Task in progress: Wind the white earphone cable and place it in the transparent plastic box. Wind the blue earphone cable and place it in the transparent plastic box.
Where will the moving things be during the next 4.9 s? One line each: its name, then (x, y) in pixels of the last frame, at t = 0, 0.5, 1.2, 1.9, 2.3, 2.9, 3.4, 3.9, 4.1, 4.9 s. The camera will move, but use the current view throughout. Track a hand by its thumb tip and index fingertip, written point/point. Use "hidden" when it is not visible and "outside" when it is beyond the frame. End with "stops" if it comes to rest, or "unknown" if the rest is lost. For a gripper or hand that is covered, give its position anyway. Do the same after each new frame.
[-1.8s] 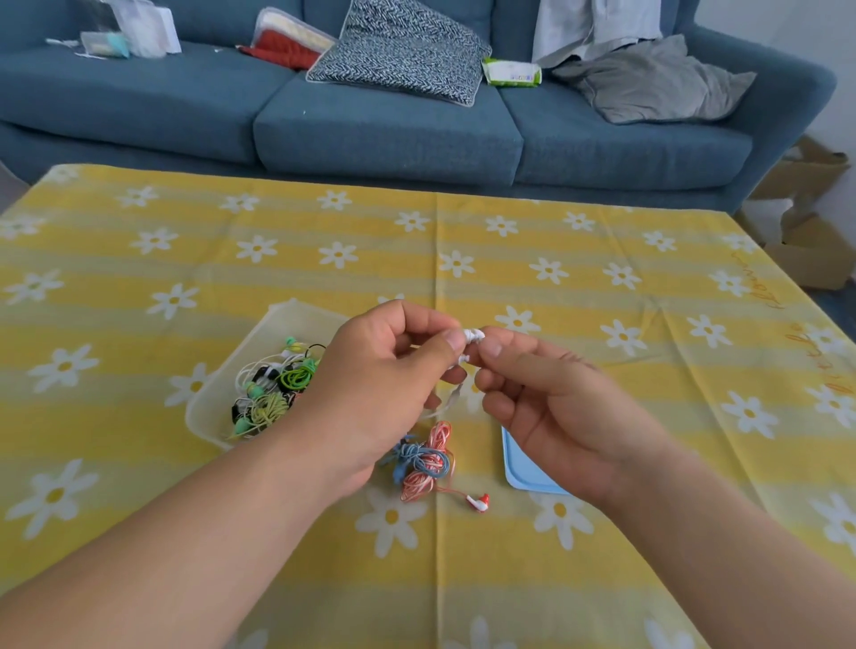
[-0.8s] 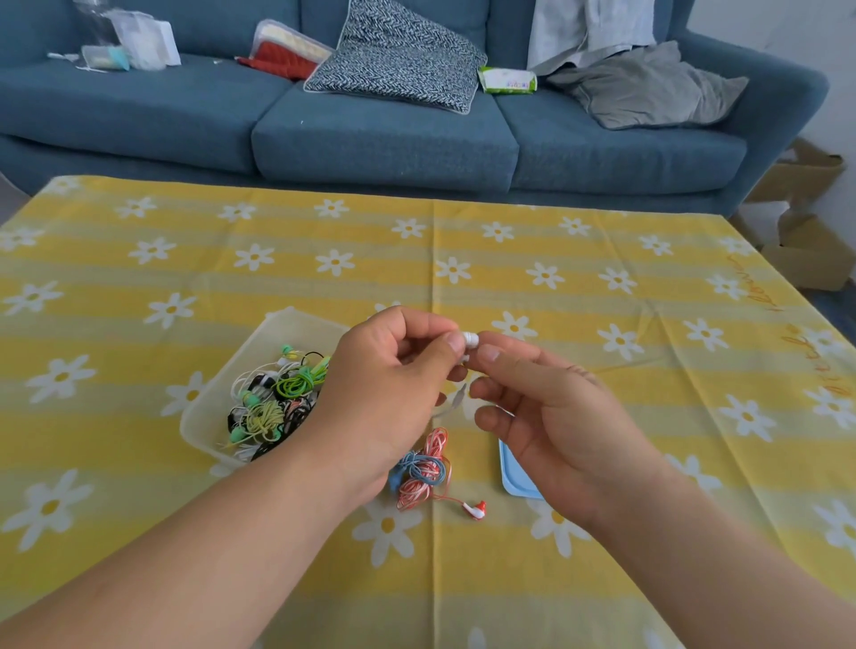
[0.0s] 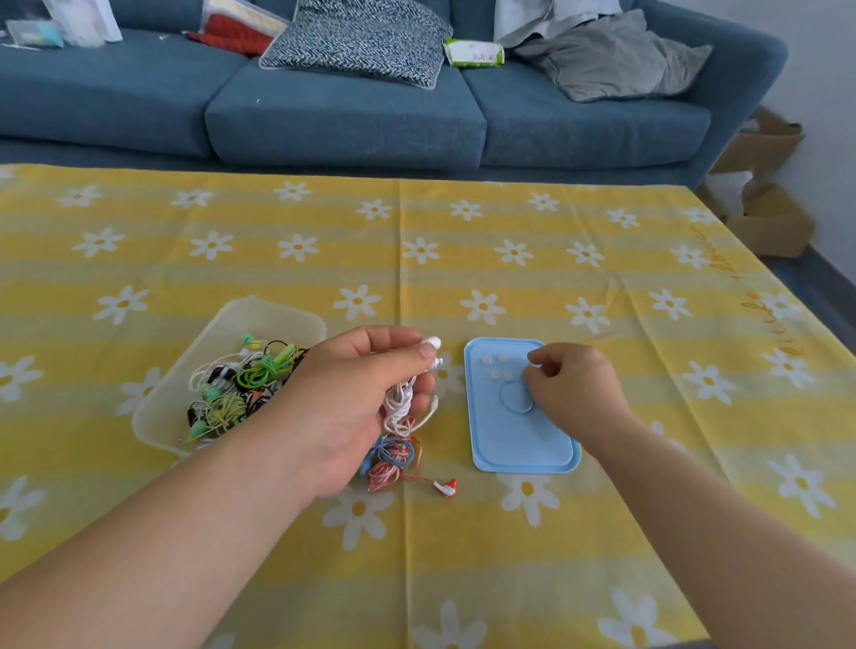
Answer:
white earphones: (404, 401) (377, 401) (375, 396) (380, 394) (392, 381) (389, 379) (362, 388) (226, 366) (267, 367) (261, 367)
small white ear tip: hidden (475, 343) (420, 354) (428, 353) (422, 352) hidden hidden hidden hidden hidden
left hand: (436, 356)/(427, 343) (412, 369)/(403, 335) (406, 358)/(397, 328) (411, 356)/(401, 329) (407, 352)/(401, 332) (405, 334)/(397, 323) (382, 330)/(379, 327) (236, 322)/(218, 318) (238, 351)/(235, 316) (407, 475)/(391, 441)
right hand: (537, 368)/(530, 352) (484, 350)/(479, 337) (427, 372)/(425, 357) (435, 370)/(436, 351) (431, 365)/(438, 354) (450, 361)/(441, 337) (409, 377)/(368, 338) (306, 373)/(275, 370) (317, 361)/(293, 350) (422, 511)/(438, 489)

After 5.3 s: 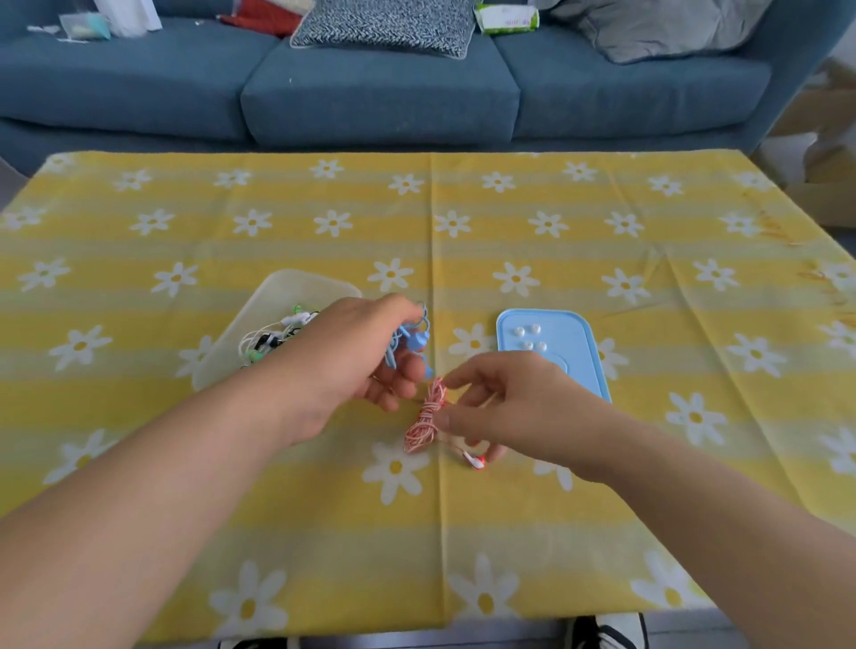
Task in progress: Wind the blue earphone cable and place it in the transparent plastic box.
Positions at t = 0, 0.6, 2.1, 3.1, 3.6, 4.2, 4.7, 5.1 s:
blue earphones: (407, 343) (397, 357) (464, 367) (488, 357) (515, 363) (520, 368) (475, 375) (456, 360)
left hand: (419, 312)/(423, 348) (414, 309)/(446, 320) (475, 344)/(476, 341) (496, 311)/(515, 318) (534, 320)/(544, 308) (535, 311)/(541, 308) (491, 326)/(496, 321) (474, 311)/(479, 302)
right hand: (437, 420)/(444, 391) (464, 328)/(447, 339) (476, 318)/(483, 331) (522, 323)/(514, 316) (553, 346)/(549, 342) (575, 338)/(572, 338) (548, 343)/(543, 335) (506, 323)/(505, 319)

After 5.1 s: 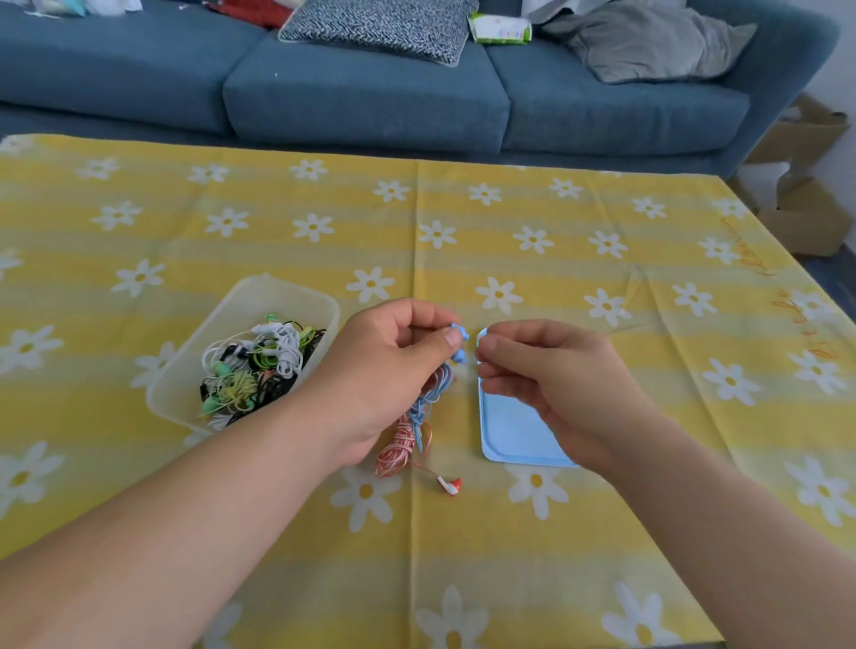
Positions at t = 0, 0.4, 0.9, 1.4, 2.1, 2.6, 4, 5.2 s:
blue earphones: (433, 381) (438, 371) (444, 365) (458, 367) (458, 362) (458, 360) (466, 367) (431, 394)
small white ear tip: (483, 333) (474, 326) (469, 325) (489, 327) (493, 323) (492, 319) (495, 320) hidden
left hand: (453, 334)/(459, 325) (450, 327)/(457, 312) (455, 324)/(465, 312) (466, 327)/(477, 313) (467, 325)/(477, 311) (468, 321)/(481, 307) (476, 325)/(484, 310) (455, 346)/(457, 337)
right hand: (486, 348)/(485, 342) (483, 338)/(468, 334) (483, 334)/(466, 333) (497, 342)/(485, 330) (496, 335)/(488, 330) (496, 336)/(485, 330) (506, 336)/(493, 329) (524, 335)/(520, 329)

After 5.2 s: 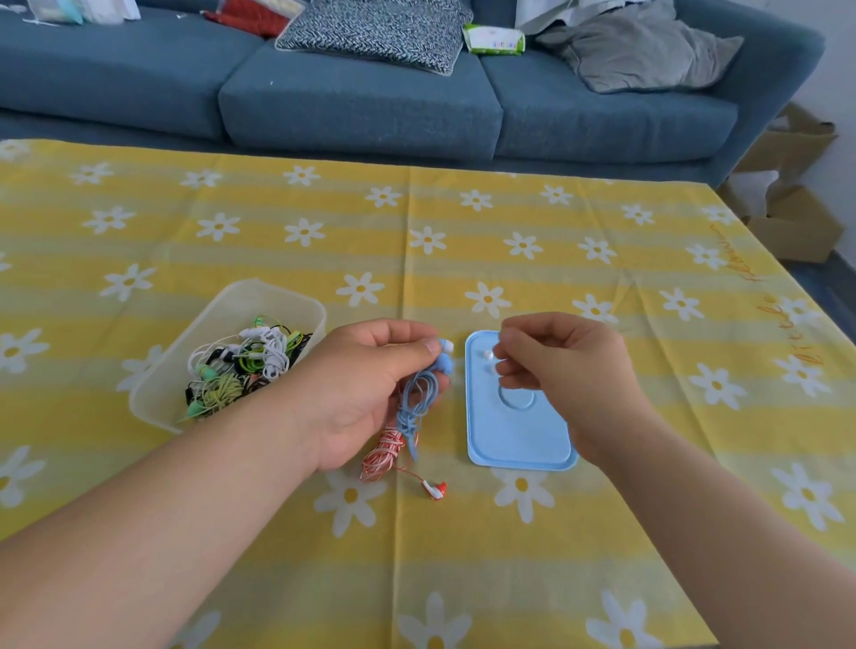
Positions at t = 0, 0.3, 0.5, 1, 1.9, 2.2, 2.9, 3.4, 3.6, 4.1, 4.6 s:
blue earphones: (417, 397) (401, 407) (400, 403) (394, 398) (410, 391) (408, 389) (418, 377) (423, 389) (427, 385) (426, 386) (434, 389)
small white ear tip: hidden hidden hidden (432, 347) (440, 338) (436, 337) (441, 331) (454, 340) (453, 338) (452, 337) (463, 336)
left hand: (441, 350)/(443, 340) (422, 363)/(436, 345) (417, 358)/(426, 342) (401, 359)/(403, 318) (417, 345)/(431, 330) (415, 343)/(424, 330) (423, 338)/(429, 326) (433, 347)/(442, 335) (430, 345)/(440, 335) (433, 346)/(439, 334) (446, 341)/(452, 329)
right hand: (511, 339)/(506, 334) (508, 369)/(500, 363) (508, 371)/(500, 373) (437, 361)/(434, 352) (445, 355)/(431, 347) (443, 359)/(435, 346) (442, 344)/(438, 339) (453, 356)/(445, 358) (452, 356)/(442, 359) (455, 357)/(445, 353) (484, 361)/(472, 338)

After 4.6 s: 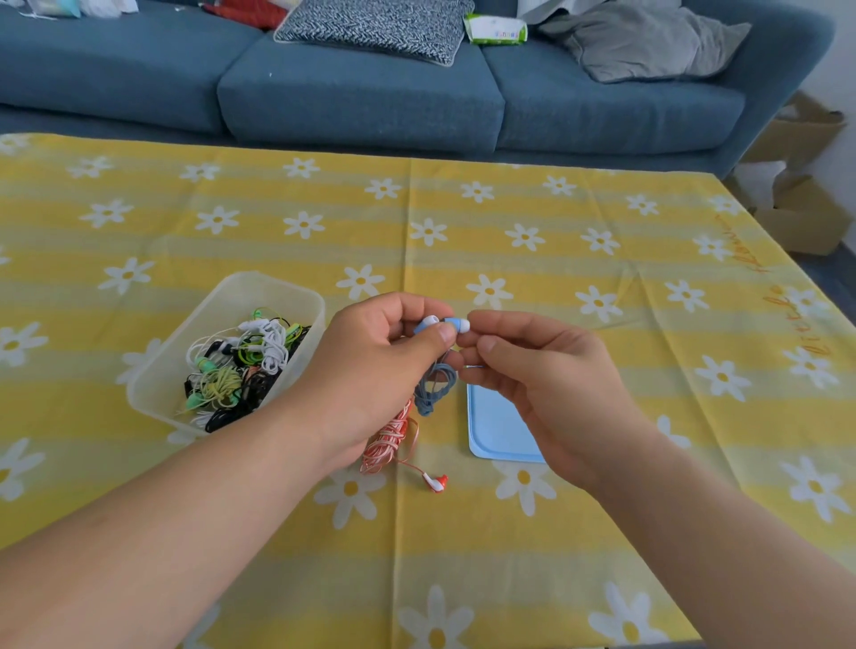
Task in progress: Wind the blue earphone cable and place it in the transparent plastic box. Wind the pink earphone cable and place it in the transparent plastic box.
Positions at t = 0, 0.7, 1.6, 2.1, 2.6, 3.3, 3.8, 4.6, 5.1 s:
blue earphones: (435, 380) (409, 376) (251, 346) (230, 353) stops
pink earphones: (387, 440) (387, 440) (387, 440) (387, 440) (400, 432) (386, 405) (363, 395) (365, 481) (361, 469)
left hand: (447, 330)/(453, 318) (414, 328)/(431, 311) (175, 339)/(197, 310) (302, 366)/(327, 359) (406, 402)/(409, 394) (425, 375)/(417, 345) (368, 346)/(387, 330) (391, 324)/(398, 312) (398, 335)/(407, 325)
right hand: (485, 350)/(473, 327) (433, 376)/(403, 322) (255, 353)/(244, 343) (391, 342)/(380, 334) (529, 353)/(524, 328) (454, 339)/(445, 319) (419, 349)/(416, 334) (422, 331)/(413, 321) (422, 341)/(414, 327)

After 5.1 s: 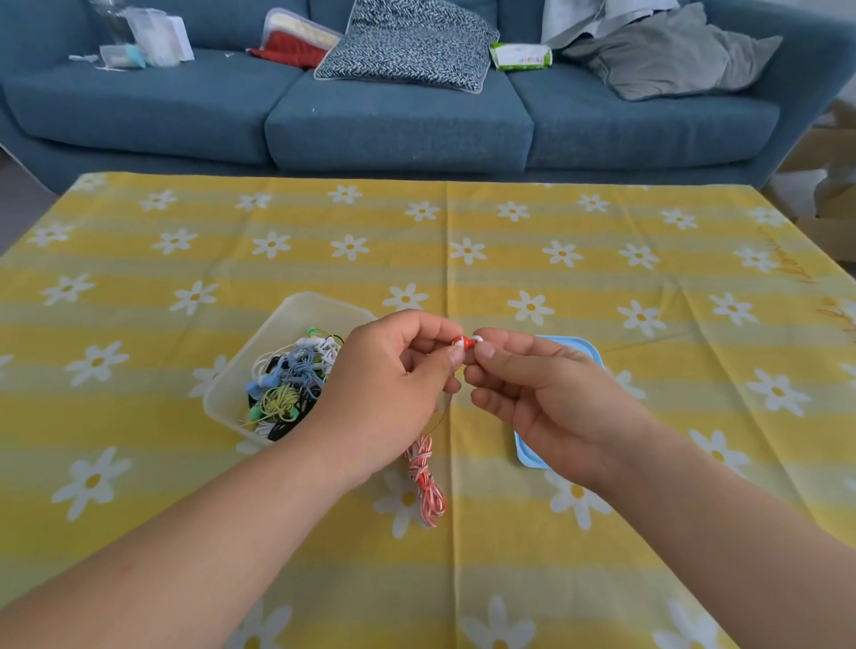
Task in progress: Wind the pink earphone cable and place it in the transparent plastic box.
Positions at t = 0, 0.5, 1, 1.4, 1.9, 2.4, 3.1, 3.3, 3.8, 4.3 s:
small white ear tip: (477, 340) (472, 341) (464, 343) (476, 342) (470, 343) (465, 342) (458, 336) hidden hidden hidden
left hand: (458, 351)/(467, 341) (455, 353)/(463, 346) (451, 349)/(457, 343) (460, 353)/(471, 348) (455, 354)/(465, 349) (454, 356)/(460, 352) (447, 354)/(450, 332) (441, 356)/(452, 320) (363, 485)/(373, 484) (394, 427)/(379, 464)
right hand: (483, 356)/(471, 343) (476, 361)/(470, 350) (471, 352)/(471, 346) (483, 359)/(478, 354) (475, 355)/(477, 356) (476, 355)/(476, 351) (494, 367)/(467, 343) (476, 381)/(447, 333) (435, 407)/(436, 398) (402, 409)/(406, 421)

